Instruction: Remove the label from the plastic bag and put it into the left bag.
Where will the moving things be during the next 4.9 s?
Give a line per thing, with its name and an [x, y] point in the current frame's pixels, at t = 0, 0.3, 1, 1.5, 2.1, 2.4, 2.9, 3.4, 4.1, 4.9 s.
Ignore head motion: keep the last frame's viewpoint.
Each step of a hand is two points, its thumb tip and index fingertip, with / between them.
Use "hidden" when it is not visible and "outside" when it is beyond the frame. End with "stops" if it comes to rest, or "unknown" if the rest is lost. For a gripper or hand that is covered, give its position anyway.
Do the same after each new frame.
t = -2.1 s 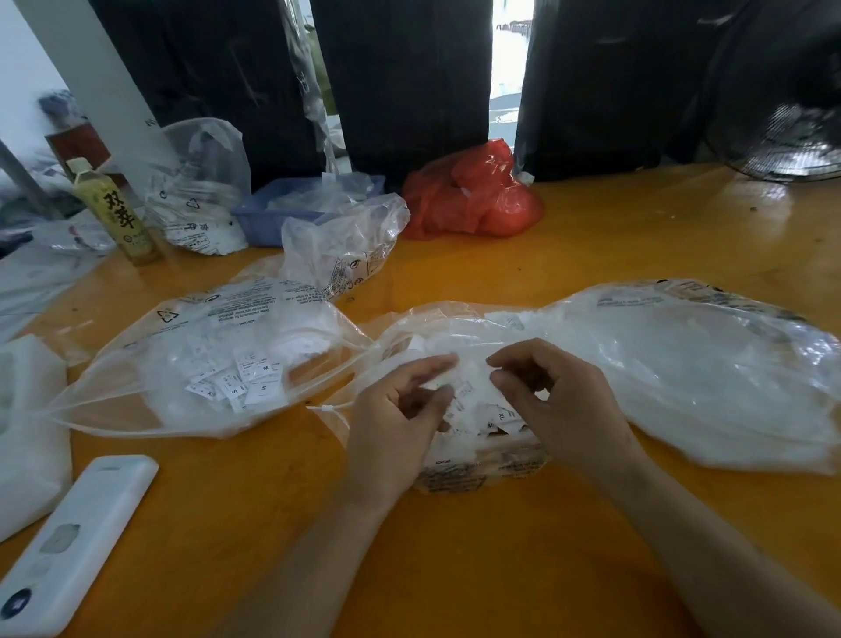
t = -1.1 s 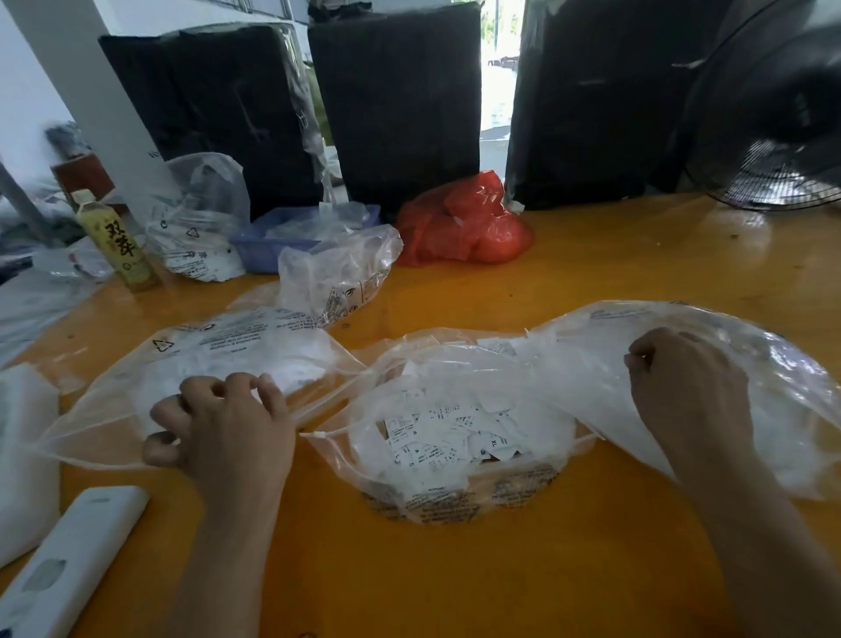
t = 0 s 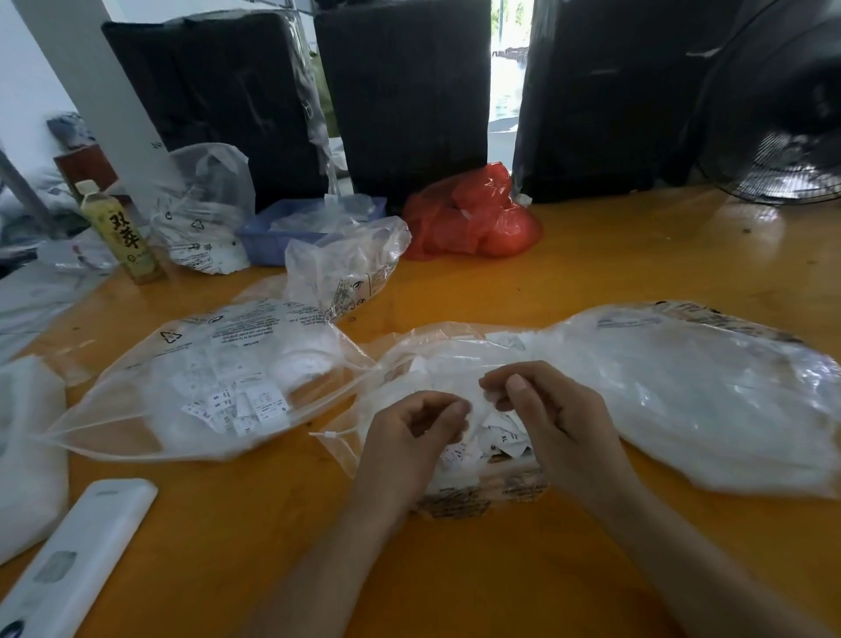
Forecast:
white printed label: hidden hidden hidden hidden [524, 361] [532, 376] [525, 370] [503, 386] [484, 406] [321, 380]
small clear plastic sleeve: [474, 399] [478, 412] [466, 414] [459, 412] [466, 420] [464, 418] [472, 416] [475, 419] [475, 415] [319, 382]
left hand: [460, 400]/[467, 401] [466, 400]/[471, 403] [447, 389]/[443, 390] [449, 398]/[455, 389] [457, 402]/[452, 401] [461, 405]/[461, 399] [456, 394]/[464, 393] [464, 403]/[471, 394] [464, 404]/[465, 390] [297, 380]/[314, 371]
right hand: [515, 377]/[491, 373] [489, 396]/[483, 381] [484, 404]/[480, 412] [498, 414]/[501, 378] [540, 356]/[540, 373] [528, 371]/[544, 383] [521, 368]/[518, 351] [510, 379]/[507, 366] [503, 386]/[506, 376] [545, 355]/[536, 350]

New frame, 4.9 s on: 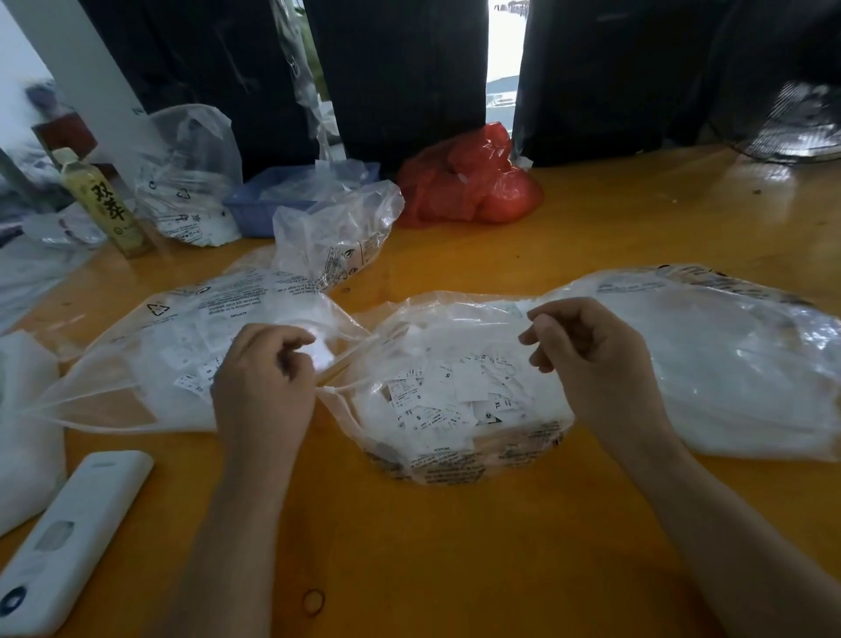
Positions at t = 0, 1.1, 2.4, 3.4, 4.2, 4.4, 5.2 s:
white printed label: [310, 350] hidden [258, 376] stops
white printed label: hidden hidden hidden hidden [510, 358] [520, 346] [491, 360]
small clear plastic sleeve: hidden hidden hidden [454, 380] [457, 382] [461, 385] [468, 390]
left hand: [287, 351]/[304, 342] [252, 343]/[255, 378] [437, 363]/[438, 350] [431, 360]/[441, 359] [440, 363]/[449, 356] [450, 368]/[458, 361] [462, 383]/[467, 369]
right hand: [541, 321]/[532, 316] [661, 320]/[669, 357] [677, 329]/[657, 348] [465, 393]/[460, 372] [515, 353]/[533, 365] [514, 341]/[517, 348] [497, 354]/[500, 340]

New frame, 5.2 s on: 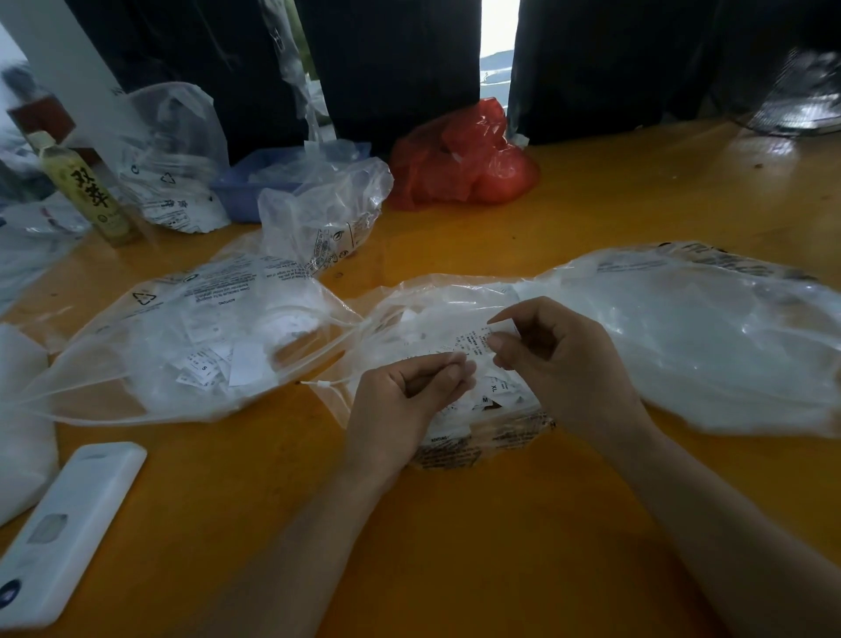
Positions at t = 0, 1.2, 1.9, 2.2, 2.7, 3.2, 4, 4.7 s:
white printed label: [486, 343] [483, 348] [484, 353] [477, 369] [457, 378] [298, 353] [268, 360] [236, 368]
small clear plastic sleeve: [464, 374] [468, 376] [469, 378] [471, 379] [457, 381] [298, 353] hidden hidden
left hand: [458, 367]/[462, 353] [471, 376]/[473, 357] [459, 371]/[462, 357] [462, 370]/[467, 353] [453, 364]/[455, 343] [276, 342]/[298, 339] [262, 333]/[254, 351] [457, 355]/[466, 355]
right hand: [492, 337]/[495, 322] [494, 339]/[495, 327] [496, 343]/[494, 333] [491, 353]/[471, 333] [470, 366]/[462, 357] [551, 294]/[550, 286] [671, 314]/[666, 340] [488, 333]/[460, 327]

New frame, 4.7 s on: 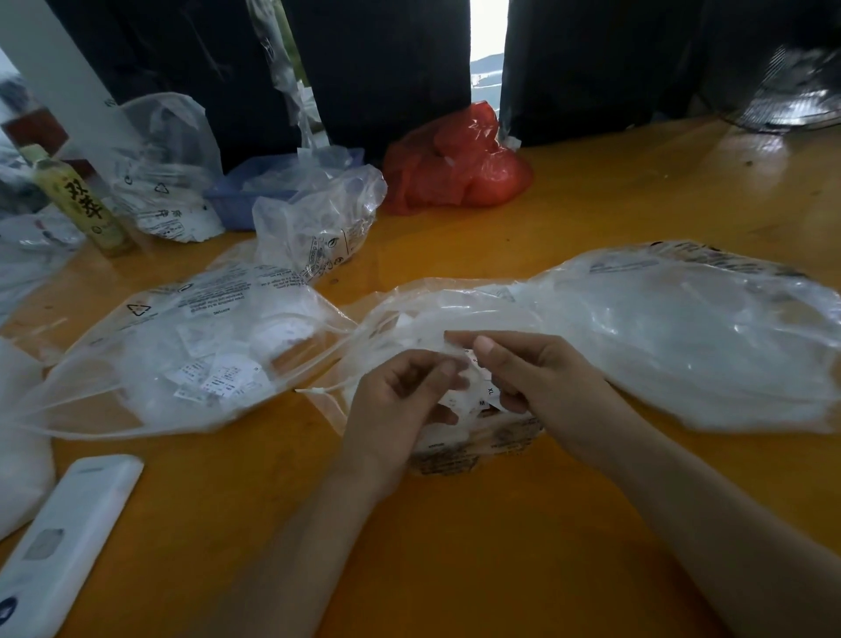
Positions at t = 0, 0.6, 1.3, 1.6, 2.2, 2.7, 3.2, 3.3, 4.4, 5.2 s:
white printed label: hidden hidden [493, 328] [495, 337] [475, 354] [461, 365] [449, 372] [447, 365] hidden [220, 372]
small clear plastic sleeve: [468, 378] [423, 357] [439, 368] [451, 369] [456, 372] [455, 374] [450, 375] [447, 369] hidden hidden
left hand: [451, 359]/[461, 360] [399, 338]/[411, 337] [431, 358]/[432, 349] [440, 363]/[446, 350] [445, 366]/[452, 352] [442, 363]/[446, 346] [436, 359]/[438, 339] [437, 365]/[433, 333] [264, 343]/[269, 363] [377, 349]/[407, 361]
right hand: [482, 336]/[454, 332] [456, 377]/[456, 371] [493, 344]/[501, 289] [503, 325]/[496, 323] [488, 339]/[479, 330] [475, 349]/[480, 316] [465, 368]/[462, 347] [474, 355]/[477, 337] [689, 322]/[674, 329] [589, 305]/[602, 292]

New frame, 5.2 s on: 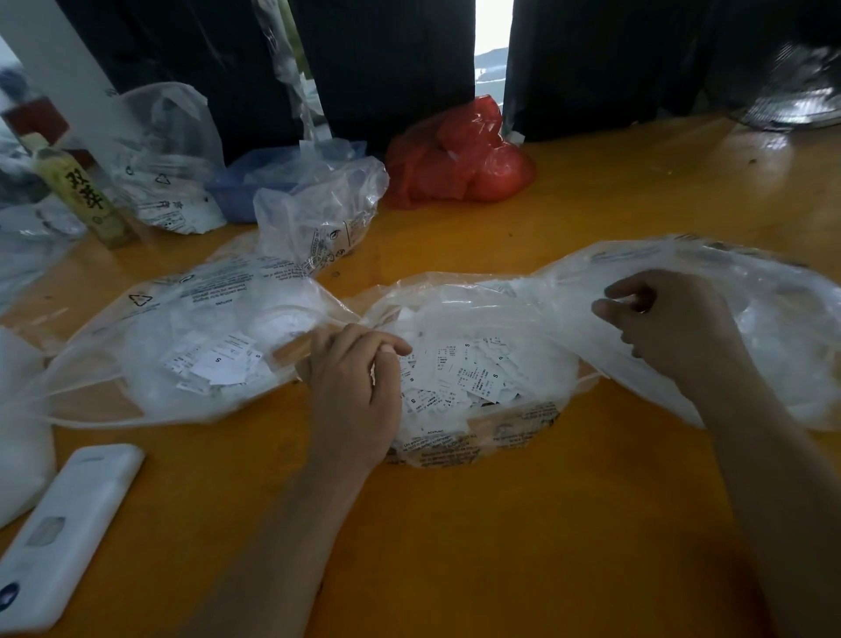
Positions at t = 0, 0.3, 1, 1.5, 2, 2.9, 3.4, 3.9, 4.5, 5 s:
white printed label: hidden hidden hidden hidden hidden [481, 351] [491, 311] [476, 329] [465, 349] [439, 378]
small clear plastic sleeve: hidden [569, 280] [465, 356] [467, 356] [460, 363] [448, 365] [458, 365] [455, 367] [452, 375] [441, 381]
left hand: [379, 341]/[409, 353] [396, 344]/[424, 344] [453, 355]/[454, 355] [455, 359]/[450, 358] [441, 351]/[443, 344] [431, 351]/[442, 342] [450, 359]/[458, 343] [438, 354]/[449, 340] [444, 359]/[448, 339] [437, 355]/[441, 338]
right hand: [592, 301]/[605, 288] [582, 276]/[584, 258] [478, 344]/[480, 321] [486, 330]/[484, 312] [484, 331]/[486, 354] [493, 340]/[498, 332] [497, 317]/[505, 343] [487, 329]/[496, 348] [472, 347]/[477, 352] [463, 363]/[461, 348]

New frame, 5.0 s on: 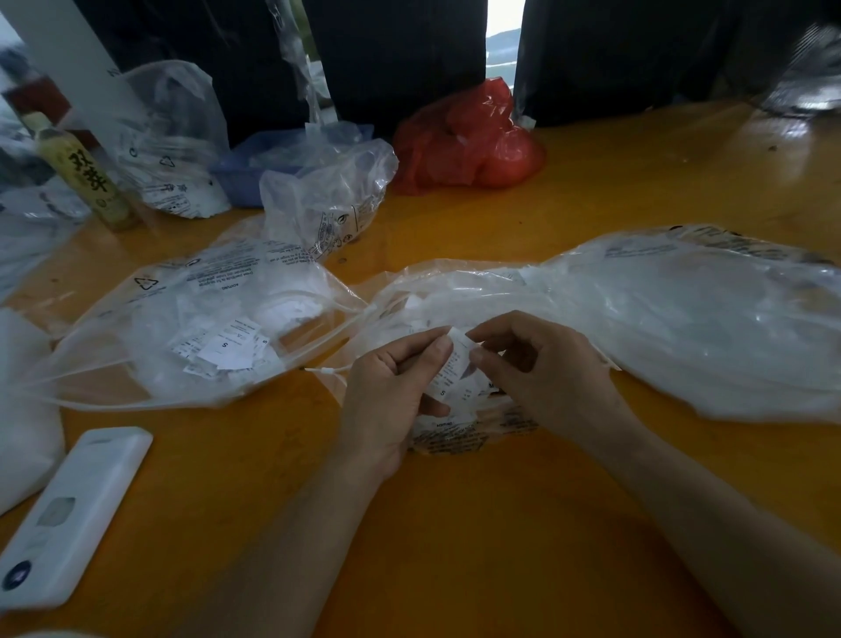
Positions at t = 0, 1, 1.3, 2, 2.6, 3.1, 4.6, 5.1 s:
white printed label: [451, 364] hidden hidden [245, 351] stops
small clear plastic sleeve: hidden hidden hidden [477, 361] [469, 356] [462, 365] [466, 368] [452, 352]
left hand: [447, 342]/[452, 324] [263, 327]/[232, 320] [286, 315]/[273, 328] [479, 352]/[475, 340] [459, 351]/[463, 348] [453, 338]/[456, 339] [470, 358]/[463, 356] [447, 343]/[445, 332]
right hand: [474, 351]/[472, 335] [658, 295]/[650, 294] [690, 307]/[677, 316] [478, 358]/[472, 330] [461, 370]/[463, 310] [472, 344]/[472, 350] [469, 348]/[480, 360] [507, 321]/[495, 292]

